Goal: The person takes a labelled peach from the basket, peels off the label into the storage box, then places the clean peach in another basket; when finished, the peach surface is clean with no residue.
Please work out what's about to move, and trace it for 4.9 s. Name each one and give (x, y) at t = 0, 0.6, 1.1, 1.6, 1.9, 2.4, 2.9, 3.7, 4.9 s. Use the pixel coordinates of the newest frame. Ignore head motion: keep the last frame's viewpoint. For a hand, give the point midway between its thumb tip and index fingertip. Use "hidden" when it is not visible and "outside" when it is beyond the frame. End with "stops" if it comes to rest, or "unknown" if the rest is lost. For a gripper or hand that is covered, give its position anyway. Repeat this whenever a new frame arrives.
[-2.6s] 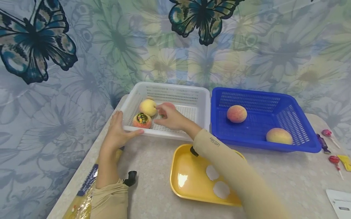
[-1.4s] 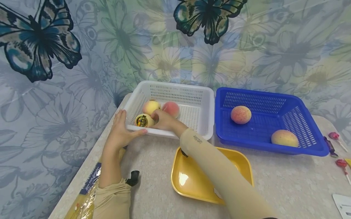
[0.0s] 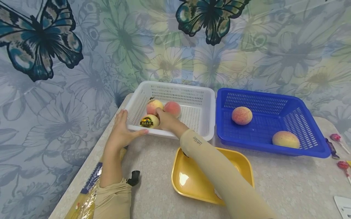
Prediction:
yellow and red peach: (150, 122) (152, 122) (159, 118) (177, 111) (191, 111) (198, 119) (197, 120) (202, 125) (200, 126)
round black-yellow label with white back: (146, 122) (149, 122) (157, 114) (177, 107) (192, 108) (202, 115) (202, 117) (211, 123) (220, 128)
right hand: (147, 122) (146, 121) (152, 116) (172, 109) (185, 110) (194, 117) (203, 116) (206, 122) (216, 124)

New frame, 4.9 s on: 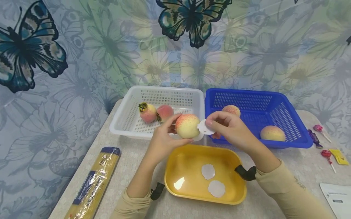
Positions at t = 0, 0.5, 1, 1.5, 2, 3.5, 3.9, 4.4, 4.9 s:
yellow and red peach: (188, 126) (184, 124) (183, 123) (183, 123) (184, 124) (210, 124) (229, 118) (232, 122) (230, 127)
round black-yellow label with white back: (206, 127) (220, 135) (206, 171) (197, 184) (197, 187) (199, 189) stops
left hand: (184, 127) (180, 126) (179, 125) (179, 125) (178, 125) (206, 124) (224, 119) (228, 123) (226, 129)
right hand: (203, 124) (214, 134) (199, 170) (191, 184) (190, 187) (250, 150) (284, 134) (288, 132) unknown

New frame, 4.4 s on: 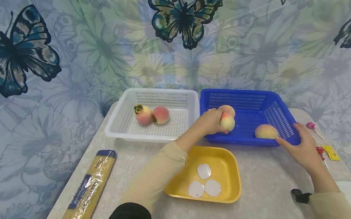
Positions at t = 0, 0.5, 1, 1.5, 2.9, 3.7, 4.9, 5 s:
yellow and red peach: (226, 122) (225, 126) (225, 128) (232, 132) stops
round black-yellow label with white back: (138, 109) (138, 109) (138, 109) (138, 109) (138, 109) (137, 109) (140, 121) (142, 124)
left hand: (222, 122) (220, 129) (221, 129) (216, 111) (119, 125) stops

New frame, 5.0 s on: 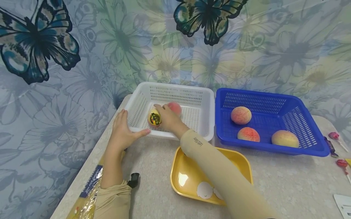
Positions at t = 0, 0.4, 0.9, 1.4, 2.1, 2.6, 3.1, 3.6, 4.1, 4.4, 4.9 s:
pink and yellow peach: (156, 117) (156, 120) (162, 114) (177, 114) (196, 124) (198, 126) (198, 126) (199, 126) (196, 123) (193, 122) (192, 121)
round black-yellow label with white back: (155, 119) (155, 119) (164, 110) (182, 109) (204, 120) (208, 124) (210, 125) (216, 128) (222, 134) (232, 149) (228, 175)
left hand: (133, 120) (133, 120) (133, 120) (133, 120) (180, 122) (193, 123) (194, 124) (195, 124) (191, 122) (188, 120) (187, 119)
right hand: (151, 117) (151, 121) (156, 117) (172, 115) (194, 121) (202, 122) (208, 125) (212, 122) (217, 129) (226, 143) (220, 172)

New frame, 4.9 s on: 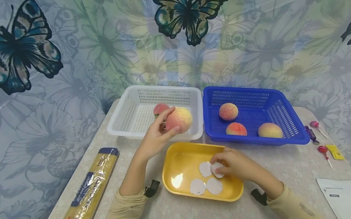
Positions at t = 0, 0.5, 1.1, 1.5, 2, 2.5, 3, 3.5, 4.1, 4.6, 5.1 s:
pink and yellow peach: (179, 120) (178, 120) (181, 121) (182, 122) (191, 125) (211, 120) (225, 119) (226, 122) (225, 122) (223, 126) (221, 127)
left hand: (173, 118) (173, 118) (175, 119) (176, 120) (187, 123) (210, 119) (226, 117) (226, 119) (222, 119) (222, 119) (209, 112)
right hand: (209, 168) (211, 172) (210, 172) (210, 170) (231, 150) (273, 136) (283, 132) stops

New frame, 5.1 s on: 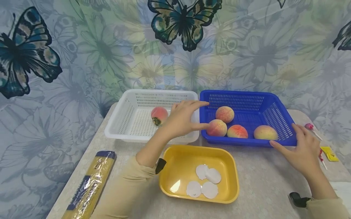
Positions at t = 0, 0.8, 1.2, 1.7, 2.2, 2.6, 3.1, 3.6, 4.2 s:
pink peach with label: (160, 116) (160, 116) (160, 116) (160, 116) (158, 116) (159, 116) (164, 116) (166, 116) (167, 117)
left hand: (204, 114) (126, 124) (123, 127) stops
right hand: (278, 133) (216, 119) (183, 115) (162, 116) (155, 117) (156, 116) (161, 117) stops

